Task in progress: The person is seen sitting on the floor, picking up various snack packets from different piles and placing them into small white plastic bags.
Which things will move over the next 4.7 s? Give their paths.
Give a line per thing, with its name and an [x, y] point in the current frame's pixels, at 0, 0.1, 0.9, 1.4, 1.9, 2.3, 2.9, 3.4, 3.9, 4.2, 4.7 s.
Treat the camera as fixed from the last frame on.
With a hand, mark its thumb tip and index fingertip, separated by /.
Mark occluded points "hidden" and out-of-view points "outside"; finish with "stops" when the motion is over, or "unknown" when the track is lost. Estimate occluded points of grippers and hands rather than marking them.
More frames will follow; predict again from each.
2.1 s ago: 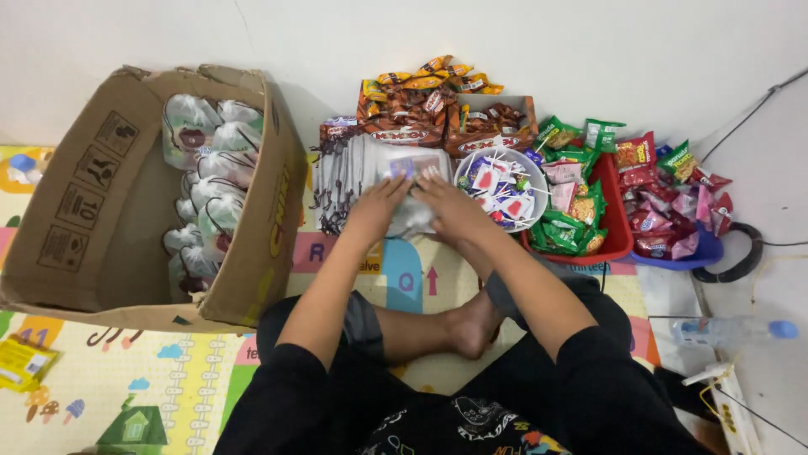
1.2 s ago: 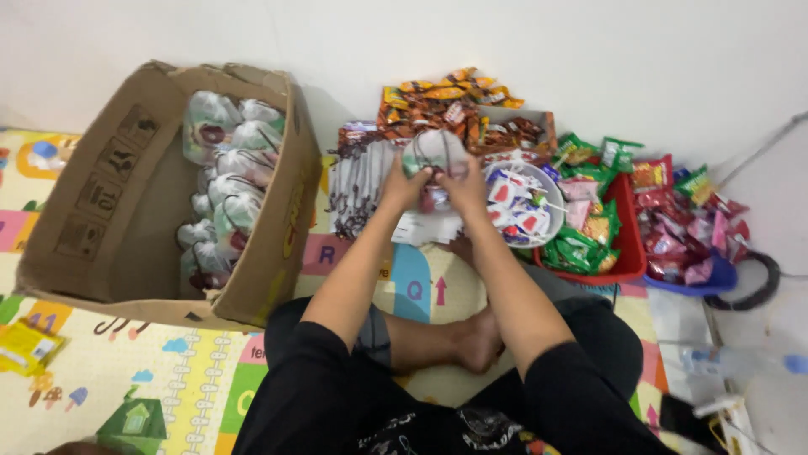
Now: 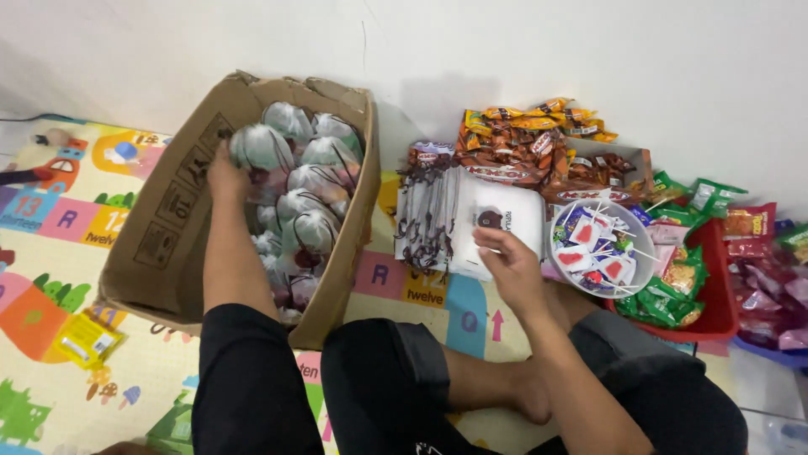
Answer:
white drawstring bag with bear logo: [497, 225] [497, 225] [494, 224] [520, 216] [513, 219] [495, 229] [503, 228] [502, 224] stops
pink snack packet: [668, 235] [668, 235] [668, 235] [668, 235] [668, 235] [668, 235] [668, 235] [668, 235] [668, 235] [668, 235] [730, 233]
left hand: [246, 167]/[228, 149] [270, 187]/[260, 169] [474, 222]/[467, 206] [516, 211]/[514, 211] [529, 218]/[526, 204] [529, 264]/[527, 259] [550, 264]/[553, 261] [508, 269]/[521, 265] [505, 267]/[520, 224] [529, 254]/[556, 208] [561, 249]/[580, 226]
right hand: [480, 248]/[478, 228] [500, 253]/[498, 234] [509, 266]/[509, 244] [566, 275]/[573, 256] [541, 251]/[547, 243] [535, 259]/[535, 261] [529, 282]/[523, 278] [511, 286]/[500, 279] [720, 270]/[722, 262] [712, 257]/[751, 231] [750, 258]/[770, 245]

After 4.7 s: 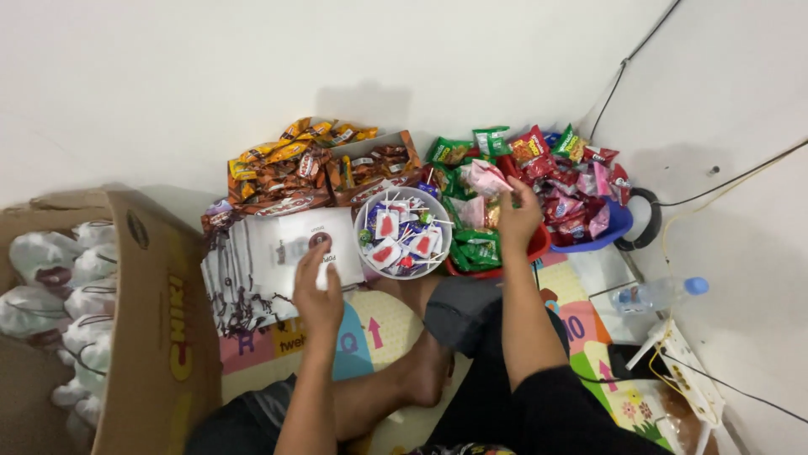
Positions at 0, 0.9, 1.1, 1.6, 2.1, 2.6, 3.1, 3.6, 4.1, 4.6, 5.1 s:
pink snack packet: [485, 178] [409, 266] [404, 262] [391, 223] [385, 201] stops
red cookie packet: hidden hidden hidden hidden hidden hidden [564, 213] [532, 196] [393, 285] [403, 280] [391, 228]
left hand: [329, 268]/[328, 243] [379, 279]/[375, 267] [367, 273]/[365, 268] [375, 279]/[347, 251] [367, 275]/[333, 244] [376, 264]/[347, 235] [382, 264]/[354, 236] [406, 264]/[407, 249] [365, 280]/[371, 283] [371, 287]/[373, 283] [343, 292]/[350, 280]
right hand: [502, 193]/[508, 178] [437, 263]/[440, 255] [433, 263]/[437, 256] [406, 207]/[407, 199] [407, 177]/[410, 156] [548, 219]/[556, 212] [548, 217]/[545, 210] [546, 200]/[552, 198] [416, 278]/[424, 262] [424, 269]/[427, 266] [401, 208]/[395, 205]

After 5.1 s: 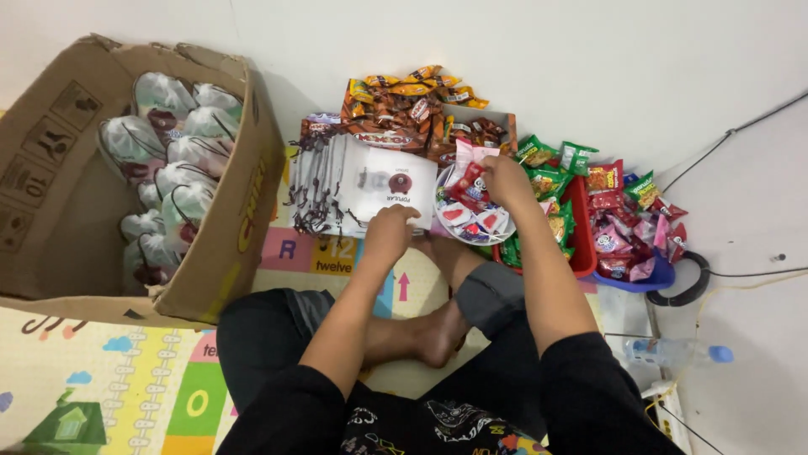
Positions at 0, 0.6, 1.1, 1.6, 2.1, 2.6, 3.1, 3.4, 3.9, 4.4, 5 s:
pink snack packet: [472, 158] [468, 146] [427, 240] [421, 233] [405, 207] [395, 189] [411, 191] [410, 185] stops
red cookie packet: [471, 187] [465, 188] [465, 188] [465, 188] [465, 188] [465, 188] [465, 188] [465, 188] [465, 188] [433, 209] [404, 246]
left hand: [409, 226]/[418, 217] [388, 225]/[391, 219] [384, 214]/[390, 200] [402, 229]/[412, 219] [396, 243]/[394, 222] [373, 242]/[383, 221] [376, 235]/[387, 216] [371, 234]/[381, 214] [384, 236]/[388, 215] [386, 222]/[388, 200] [385, 225]/[389, 227]
right hand: [483, 176]/[478, 171] [476, 153]/[471, 137] [443, 232]/[459, 225] [428, 245]/[437, 226] [416, 236]/[411, 239] [403, 229]/[397, 237] [400, 252]/[400, 229] [403, 243]/[406, 248] [484, 207]/[495, 202] [447, 226]/[453, 217] [420, 249]/[422, 248]

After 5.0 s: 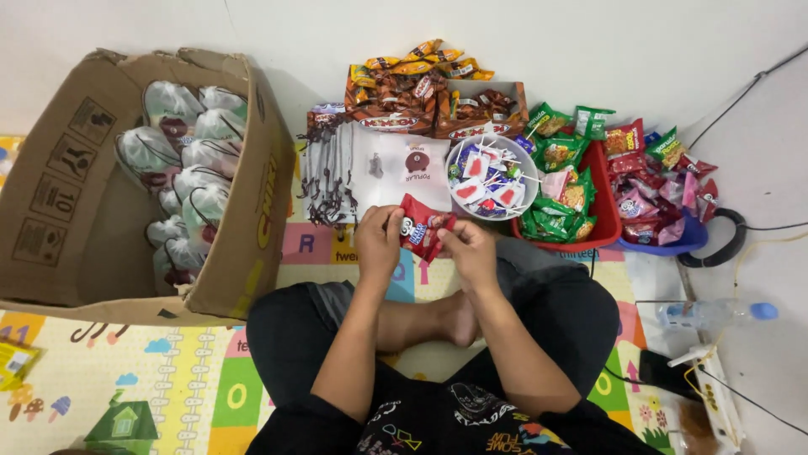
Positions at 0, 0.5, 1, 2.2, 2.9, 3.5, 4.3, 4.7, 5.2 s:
white drawstring bag with bear logo: [414, 173] [417, 171] [414, 172] [407, 172] [402, 162] stops
pink snack packet: [419, 166] [422, 165] [417, 163] [403, 163] [396, 143] [391, 161] stops
red cookie packet: [422, 229] [433, 234] [423, 194] [389, 159] hidden hidden hidden hidden hidden
brown wrapped snack bar: hidden hidden hidden hidden hidden hidden hidden [488, 102] [445, 175]
left hand: [401, 209]/[405, 211] [399, 212]/[408, 206] [410, 214]/[420, 207] [377, 184]/[361, 182] [366, 158]/[367, 143] [430, 190]/[422, 172] [418, 200]/[415, 180] [416, 206]/[414, 183] [420, 185]/[418, 173]
right hand: [438, 231]/[440, 230] [444, 238]/[450, 238] [432, 207]/[445, 209] [407, 230]/[408, 220] [419, 169]/[418, 150] [429, 209]/[428, 205] [502, 150]/[505, 143] [495, 107]/[488, 94] [467, 176]/[482, 159]

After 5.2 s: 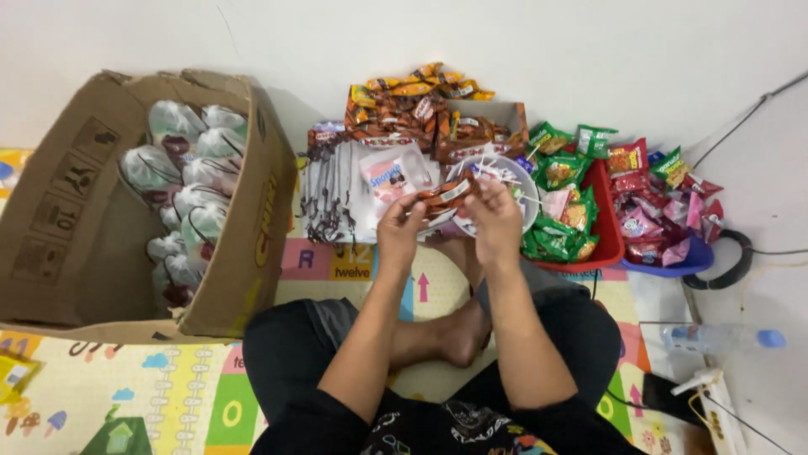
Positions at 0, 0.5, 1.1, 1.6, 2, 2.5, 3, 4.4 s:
brown wrapped snack bar: [444, 196] [445, 250] [436, 244] [424, 201] [427, 190] [428, 188] [424, 179] hidden
left hand: [419, 205]/[417, 192] [426, 234]/[427, 229] [412, 230]/[417, 222] [414, 231]/[421, 222] [413, 228]/[423, 211] [418, 227]/[428, 212] [415, 222]/[426, 208] [416, 229]/[409, 204]
right hand: [466, 198]/[482, 180] [461, 257]/[462, 255] [447, 248]/[448, 247] [435, 220]/[444, 219] [426, 217]/[430, 207] [420, 225]/[421, 219] [416, 224]/[418, 235] [502, 206]/[503, 203]

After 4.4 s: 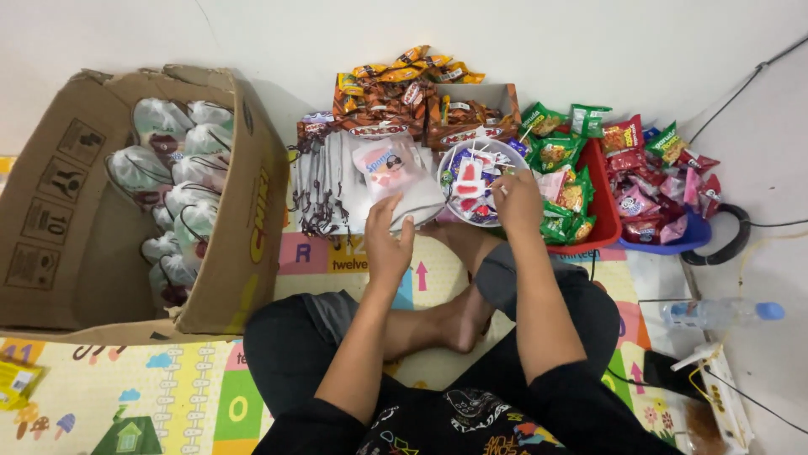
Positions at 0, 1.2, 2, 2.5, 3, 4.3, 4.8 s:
purple wrapped candy: [492, 192] [420, 240] [402, 182] [385, 162] [376, 157] [380, 162] [384, 159]
left hand: [408, 218]/[399, 193] [414, 229]/[410, 216] [391, 219]/[396, 210] [381, 217]/[391, 208] [381, 226]/[365, 202] [349, 223]/[355, 221] [338, 225]/[341, 221]
right hand: [495, 190]/[496, 187] [438, 268]/[437, 257] [410, 211]/[411, 208] [403, 202]/[405, 196] [402, 215]/[401, 210] [458, 211]/[461, 214] [477, 217]/[477, 217]

